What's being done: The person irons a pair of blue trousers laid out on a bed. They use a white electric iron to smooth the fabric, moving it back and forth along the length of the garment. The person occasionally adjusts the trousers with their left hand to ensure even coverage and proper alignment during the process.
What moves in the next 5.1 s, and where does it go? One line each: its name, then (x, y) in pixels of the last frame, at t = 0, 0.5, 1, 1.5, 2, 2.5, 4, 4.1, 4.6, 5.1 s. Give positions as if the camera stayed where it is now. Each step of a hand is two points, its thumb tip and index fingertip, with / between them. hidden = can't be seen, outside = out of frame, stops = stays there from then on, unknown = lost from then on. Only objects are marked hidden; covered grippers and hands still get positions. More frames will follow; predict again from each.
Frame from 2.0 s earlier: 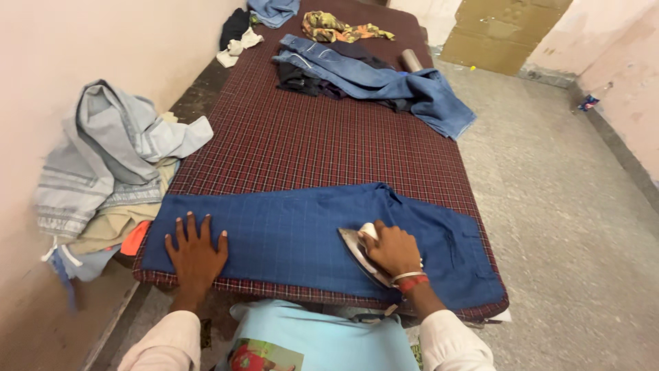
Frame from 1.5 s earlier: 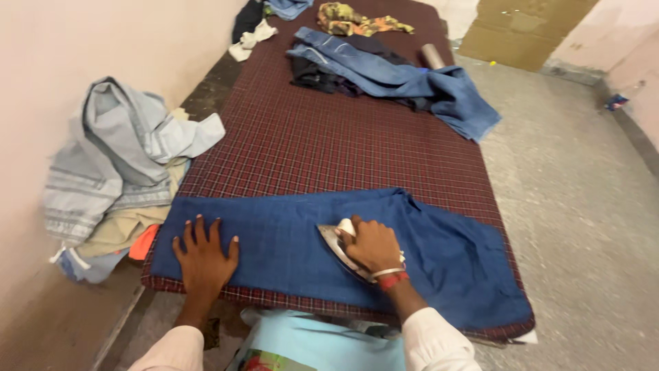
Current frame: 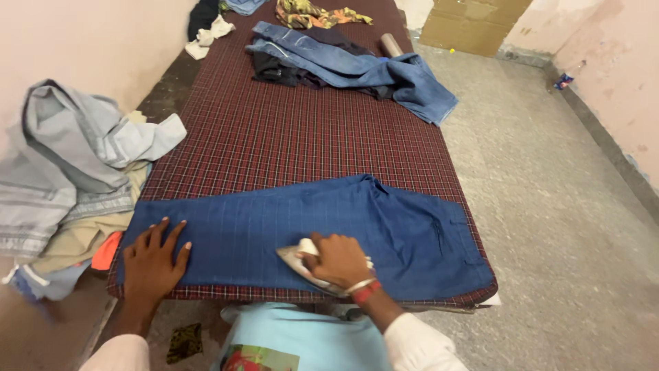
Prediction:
white electric iron: (309, 265) (218, 230) (306, 215) (283, 217) (194, 212) (251, 265) (256, 264) (246, 259) (168, 222) (218, 232)
left hand: (188, 246)/(181, 221) (181, 244)/(175, 219) (178, 246)/(168, 223) (176, 245)/(168, 223) (170, 248)/(164, 223) (172, 246)/(175, 223) (146, 224)/(161, 217) (146, 226)/(153, 212) (142, 226)/(132, 212) (156, 229)/(146, 210)
right hand: (300, 255)/(314, 247) (201, 217)/(223, 210) (295, 197)/(313, 196) (268, 201)/(287, 197) (176, 198)/(199, 193) (237, 255)/(257, 244) (242, 251)/(262, 243) (233, 244)/(253, 237) (144, 207)/(166, 198) (202, 220)/(222, 210)

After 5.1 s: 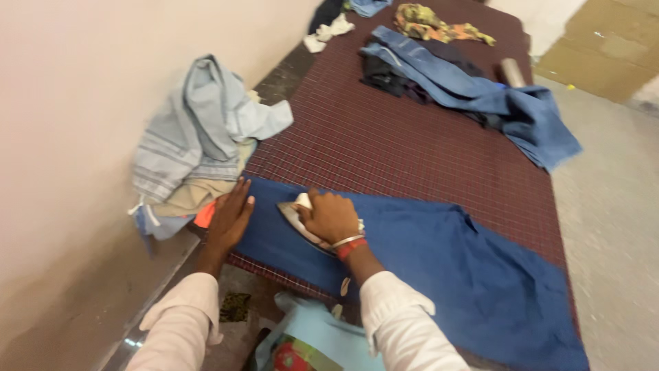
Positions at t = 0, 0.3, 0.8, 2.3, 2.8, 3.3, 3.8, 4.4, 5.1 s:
white electric iron: (306, 222) (408, 248) (471, 318) (587, 334) (586, 337) (570, 329) (482, 294) (468, 271) (404, 247)
dark blue checked trousers: (393, 260) (393, 260) (393, 260) (367, 250) (375, 254) (388, 246) (388, 252) stops
left hand: (252, 201)/(247, 181) (269, 215)/(257, 187) (272, 213)/(262, 186) (463, 231)/(464, 213) (472, 201)/(471, 198) (465, 212)/(467, 194) (352, 218)/(354, 193) (320, 210)/(322, 188) (275, 208)/(268, 182)
right hand: (297, 206)/(314, 201) (409, 229)/(423, 229) (474, 293)/(492, 298) (615, 310)/(615, 319) (609, 320)/(604, 331) (581, 313)/(591, 327) (486, 262)/(497, 277) (474, 238)/(489, 254) (397, 224)/(415, 229)

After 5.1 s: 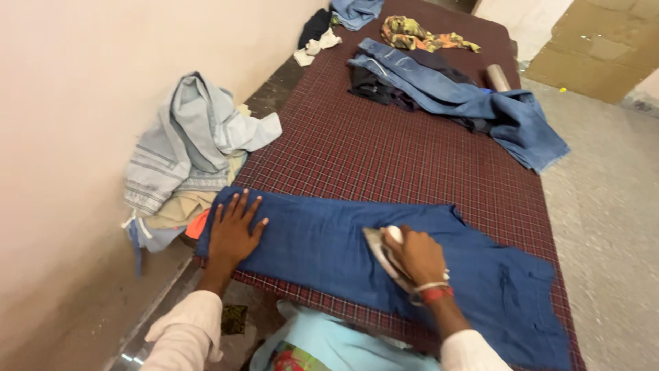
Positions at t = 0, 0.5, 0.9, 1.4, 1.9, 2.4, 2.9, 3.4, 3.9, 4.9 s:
white electric iron: (391, 257) (363, 240) (464, 295) (465, 292) (453, 263) (432, 271) (339, 224) (345, 252) (330, 257) (403, 284)
right hand: (384, 234)/(403, 238) (354, 218)/(374, 223) (459, 263)/(476, 271) (462, 261)/(479, 272) (454, 231)/(471, 245) (426, 242)/(442, 252) (327, 200)/(346, 207) (334, 231)/(353, 233) (317, 235)/(339, 237) (397, 257)/(415, 262)

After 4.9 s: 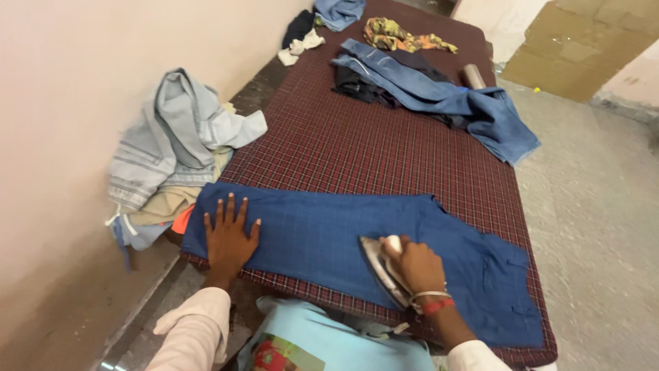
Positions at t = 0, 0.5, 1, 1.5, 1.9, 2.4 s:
white electric iron: (388, 268) (399, 233) (404, 240) (438, 274) (434, 244) (440, 258)
right hand: (381, 243)/(400, 247) (396, 203)/(414, 215) (401, 210)/(418, 222) (438, 240)/(458, 258) (437, 211)/(454, 228) (442, 236)/(440, 241)

